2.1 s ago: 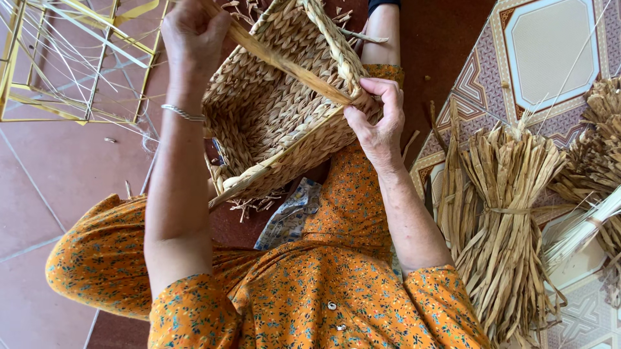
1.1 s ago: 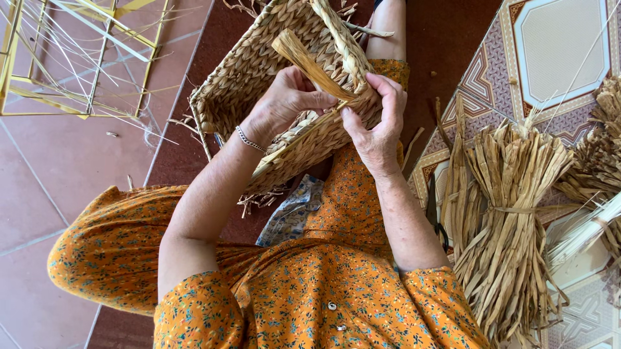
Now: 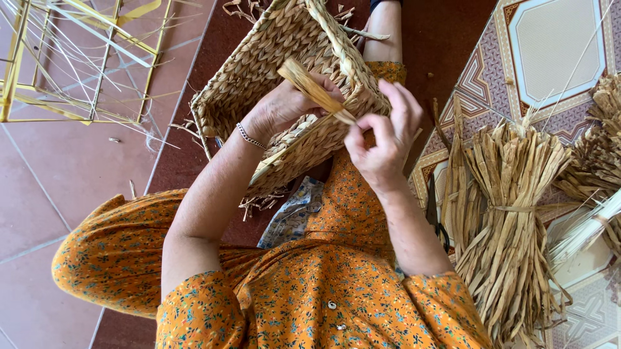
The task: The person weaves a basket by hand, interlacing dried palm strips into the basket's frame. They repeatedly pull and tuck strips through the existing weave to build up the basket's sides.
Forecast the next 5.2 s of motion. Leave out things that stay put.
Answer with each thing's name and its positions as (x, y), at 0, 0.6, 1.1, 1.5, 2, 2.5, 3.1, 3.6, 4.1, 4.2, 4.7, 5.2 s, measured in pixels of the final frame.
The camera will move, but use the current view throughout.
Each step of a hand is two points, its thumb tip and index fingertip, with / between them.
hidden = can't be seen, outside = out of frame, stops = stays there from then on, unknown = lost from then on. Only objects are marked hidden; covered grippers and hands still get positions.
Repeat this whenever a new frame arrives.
woven rectangular basket: (285, 97) (290, 96) (290, 96) (284, 99) (273, 101) (274, 102) (272, 104) (271, 105) (271, 102) (271, 103) (275, 100) (289, 101)
dried palm strip: (310, 85) (371, 149) (346, 129) (335, 147) (288, 80) (277, 66) (296, 78) (290, 91) (291, 90) (291, 94) (350, 138) (357, 148)
left hand: (338, 105)/(338, 102) (335, 107)/(336, 102) (335, 108)/(330, 106) (337, 122)/(342, 100) (298, 65)/(306, 70) (254, 28)/(242, 14) (295, 70)/(308, 75) (327, 104)/(323, 90) (321, 100)/(325, 82) (327, 104)/(332, 90) (326, 107)/(330, 93) (335, 122)/(337, 105)
right hand: (358, 124)/(364, 128) (394, 191)/(402, 171) (339, 148)/(346, 157) (329, 171)/(334, 176) (333, 106)/(354, 74) (334, 114)/(358, 78) (335, 113)/(361, 80) (337, 114)/(357, 81) (328, 122)/(339, 116) (325, 119)/(338, 118) (386, 180)/(386, 182) (362, 150)/(365, 138)

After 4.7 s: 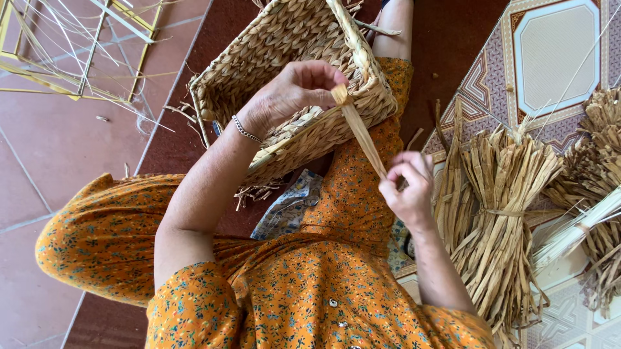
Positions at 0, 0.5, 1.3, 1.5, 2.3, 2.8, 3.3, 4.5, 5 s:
woven rectangular basket: (289, 89) (305, 91) (294, 94) (288, 93) (292, 95) (286, 94) (290, 92) stops
dried palm strip: (361, 134) (368, 144) (330, 147) (315, 108) (295, 71) (311, 79) (323, 80) (350, 148) (340, 127)
left hand: (341, 100)/(345, 86) (350, 115)/(354, 99) (343, 120)/(336, 109) (332, 95)/(336, 106) (267, 68)/(265, 45) (324, 103)/(325, 89) (335, 108)/(339, 88) (332, 116)/(331, 104) (323, 131)/(327, 101)
right hand: (392, 178)/(392, 180) (371, 147)/(375, 135) (324, 159)/(338, 156) (362, 102)/(384, 68) (344, 115)/(386, 69) (342, 116)/(382, 69) (335, 115)/(353, 113) (363, 183)/(370, 159) (339, 137)/(344, 150)

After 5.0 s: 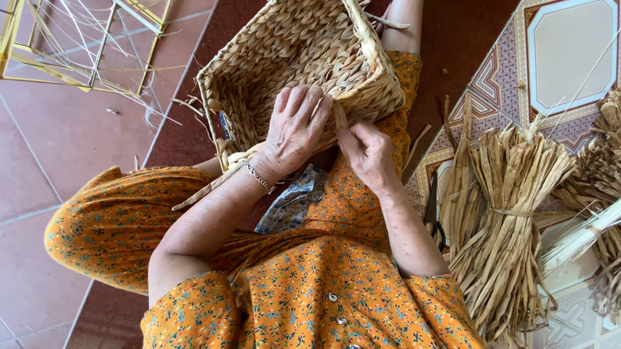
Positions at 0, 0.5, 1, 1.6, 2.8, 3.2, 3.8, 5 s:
woven rectangular basket: (296, 84) (296, 85) (295, 84) (297, 93) (299, 95) (298, 96) (300, 95) (307, 93)
dried palm strip: (342, 120) (342, 128) (323, 150) (317, 74) (312, 67) (318, 70) (323, 74) (342, 125)
left hand: (324, 123)/(329, 93) (332, 128)/(332, 106) (333, 135)/(329, 109) (324, 75)/(333, 87) (296, 56)/(313, 59) (328, 88)/(327, 65) (331, 90)/(334, 70) (343, 98)/(336, 89)
right hand: (340, 131)/(345, 144) (340, 141)/(344, 153) (316, 140)/(318, 146) (361, 72)/(385, 35) (345, 98)/(399, 41) (344, 98)/(397, 41) (338, 98)/(360, 85) (351, 139)/(353, 126)

